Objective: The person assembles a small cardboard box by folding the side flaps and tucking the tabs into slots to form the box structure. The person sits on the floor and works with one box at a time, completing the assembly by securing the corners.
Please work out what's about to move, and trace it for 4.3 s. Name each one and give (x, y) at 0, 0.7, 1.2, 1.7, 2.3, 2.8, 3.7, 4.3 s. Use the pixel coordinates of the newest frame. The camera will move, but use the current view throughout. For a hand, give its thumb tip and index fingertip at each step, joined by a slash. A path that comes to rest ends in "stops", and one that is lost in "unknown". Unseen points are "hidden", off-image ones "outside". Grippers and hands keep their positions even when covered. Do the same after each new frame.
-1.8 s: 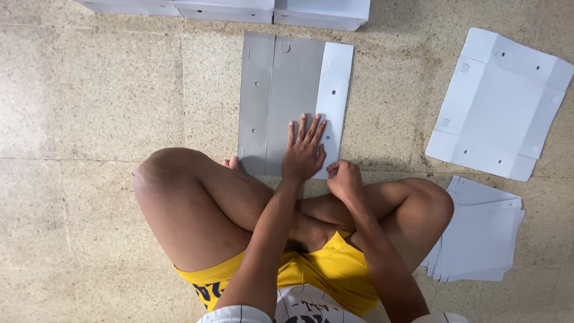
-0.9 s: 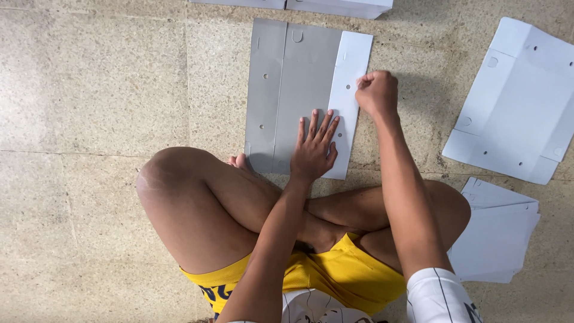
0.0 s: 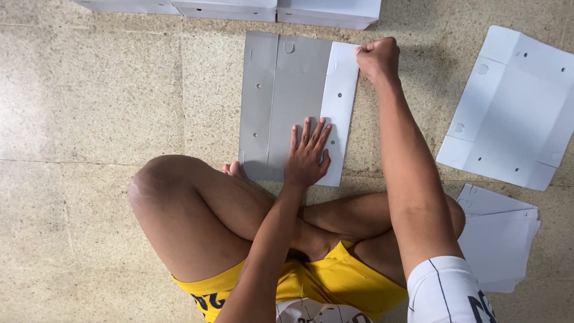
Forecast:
gray and white cardboard box blank: (299, 109) (298, 112) (296, 113) (293, 116) (293, 123) stops
left hand: (326, 150)/(330, 125) (324, 154)/(330, 125) (327, 154)/(332, 127) (325, 156)/(329, 129) (311, 172)/(320, 153) (286, 270)/(298, 259) (254, 300)/(258, 292) (249, 318)/(254, 314)
right hand: (357, 54)/(358, 55) (343, 113)/(337, 95) (333, 132)/(334, 106) (345, 227)/(344, 207) (339, 207)/(343, 198) (337, 218)/(339, 202) (333, 289)/(331, 277) (335, 308)/(331, 296)

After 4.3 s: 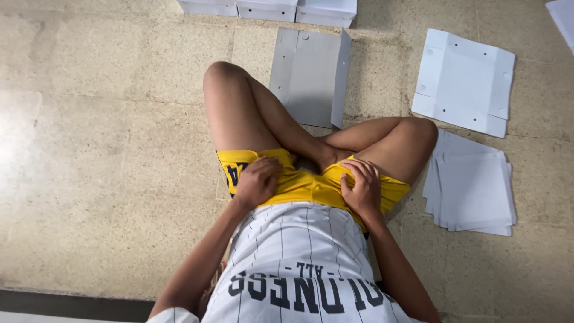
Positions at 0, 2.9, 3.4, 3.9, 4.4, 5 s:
right hand: (345, 175)/(341, 165) (375, 101)/(368, 100) (450, 146)/(446, 141) (449, 147)/(443, 139) (364, 99)/(367, 91) (332, 85)/(328, 66)

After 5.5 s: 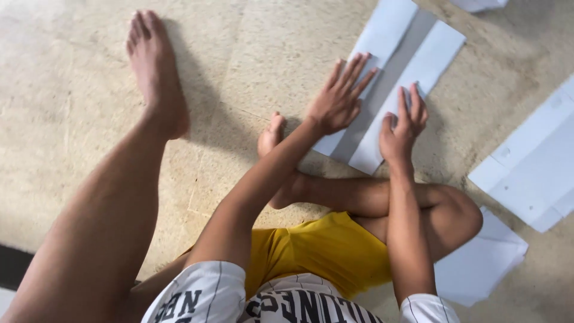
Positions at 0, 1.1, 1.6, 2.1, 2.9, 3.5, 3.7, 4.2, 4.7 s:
left hand: (359, 102)/(377, 67) (349, 126)/(346, 94) (348, 125)/(345, 94) (350, 123)/(346, 92) (348, 124)/(342, 91) (346, 115)/(351, 82) (345, 115)/(350, 82) (361, 95)/(362, 67) (382, 55)/(385, 15)
right hand: (389, 115)/(400, 88) (381, 115)/(401, 90) (339, 80)/(341, 79) (365, 22)/(363, 21) (356, 41)/(394, 8) (379, 36)/outside (500, 100)/(540, 79) (405, 77)/(435, 54) (403, 77)/(435, 52)

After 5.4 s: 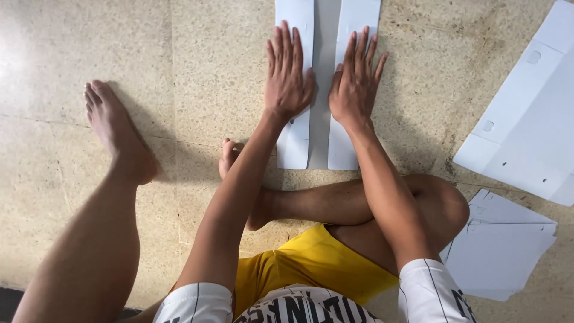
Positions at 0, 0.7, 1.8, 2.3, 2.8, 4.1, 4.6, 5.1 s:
gray and white cardboard box blank: (324, 81) (323, 84) (321, 102) (321, 99) (322, 99) (327, 85) (329, 85) (330, 78)
left hand: (311, 66)/(296, 28) (307, 63)/(304, 26) (300, 152)/(291, 125) (313, 161)/(291, 126) (292, 162)/(283, 126) (258, 151)/(259, 116) (264, 146)/(262, 111) (269, 134)/(279, 115)
right hand: (342, 65)/(352, 34) (340, 66)/(355, 33) (321, 155)/(338, 128) (321, 164)/(351, 139) (322, 159)/(350, 139) (360, 169)/(365, 123) (362, 176)/(361, 122) (372, 156)/(360, 117)

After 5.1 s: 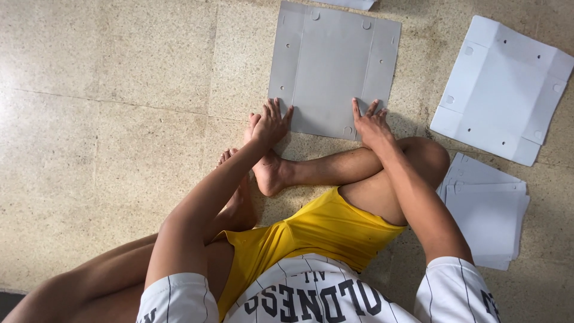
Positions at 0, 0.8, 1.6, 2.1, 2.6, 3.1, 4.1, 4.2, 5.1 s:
gray and white cardboard box blank: (333, 72) (327, 73) (324, 75) (324, 74) (326, 75) (326, 75) (328, 68) (329, 64) (326, 60)
left hand: (283, 122)/(292, 106) (279, 109)/(289, 86) (284, 116)/(285, 93) (284, 118)/(285, 99) (286, 122)/(285, 104) (297, 140)/(286, 103) (300, 116)/(288, 110) (300, 108)/(288, 104) (308, 100)/(309, 89)
right hand: (370, 133)/(357, 100) (356, 145)/(359, 99) (361, 124)/(361, 110) (380, 111)/(382, 90) (364, 121)/(363, 106) (344, 128)/(365, 102) (343, 121)/(368, 95) (344, 112)/(363, 96) (349, 93)/(353, 92)

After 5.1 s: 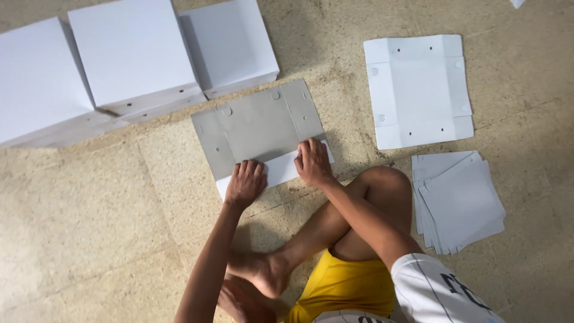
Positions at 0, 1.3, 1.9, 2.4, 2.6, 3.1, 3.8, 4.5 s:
gray and white cardboard box blank: (263, 137) (265, 144) (269, 157) (265, 155) (265, 155) (268, 169) (269, 179) (269, 174)
left hand: (265, 177)/(261, 167) (274, 186)/(285, 165) (268, 200)/(266, 191) (263, 180)/(241, 159) (263, 180)/(240, 159) (266, 193)/(251, 173) (263, 198)/(249, 185) (230, 181)/(221, 137)
right hand: (298, 155)/(301, 153) (294, 164)/(302, 156) (296, 162)/(305, 166) (291, 161)/(298, 142) (294, 160)/(298, 142) (299, 169)/(304, 151) (317, 168)/(302, 157) (309, 160)/(285, 110)

